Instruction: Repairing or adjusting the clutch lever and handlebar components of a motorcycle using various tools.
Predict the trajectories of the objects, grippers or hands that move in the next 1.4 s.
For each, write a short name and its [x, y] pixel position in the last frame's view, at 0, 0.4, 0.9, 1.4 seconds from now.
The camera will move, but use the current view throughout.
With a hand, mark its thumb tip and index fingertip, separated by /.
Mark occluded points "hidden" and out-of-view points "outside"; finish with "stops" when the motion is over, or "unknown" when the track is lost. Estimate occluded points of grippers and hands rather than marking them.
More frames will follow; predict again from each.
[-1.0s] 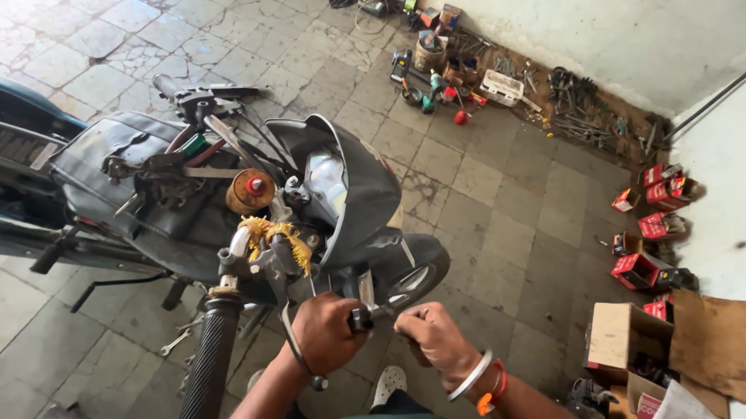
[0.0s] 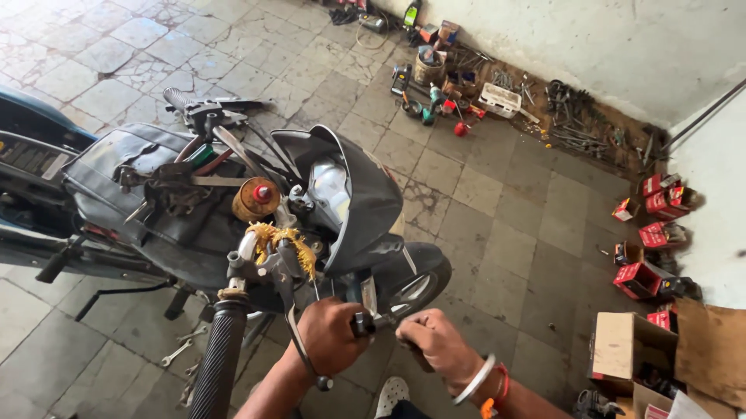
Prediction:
small metal hand tool: [402, 334] [382, 326] [393, 335] [396, 336]
right hand: [401, 328]/[407, 347] [384, 326]/[386, 334] [396, 329]/[403, 346] [399, 331]/[408, 350]

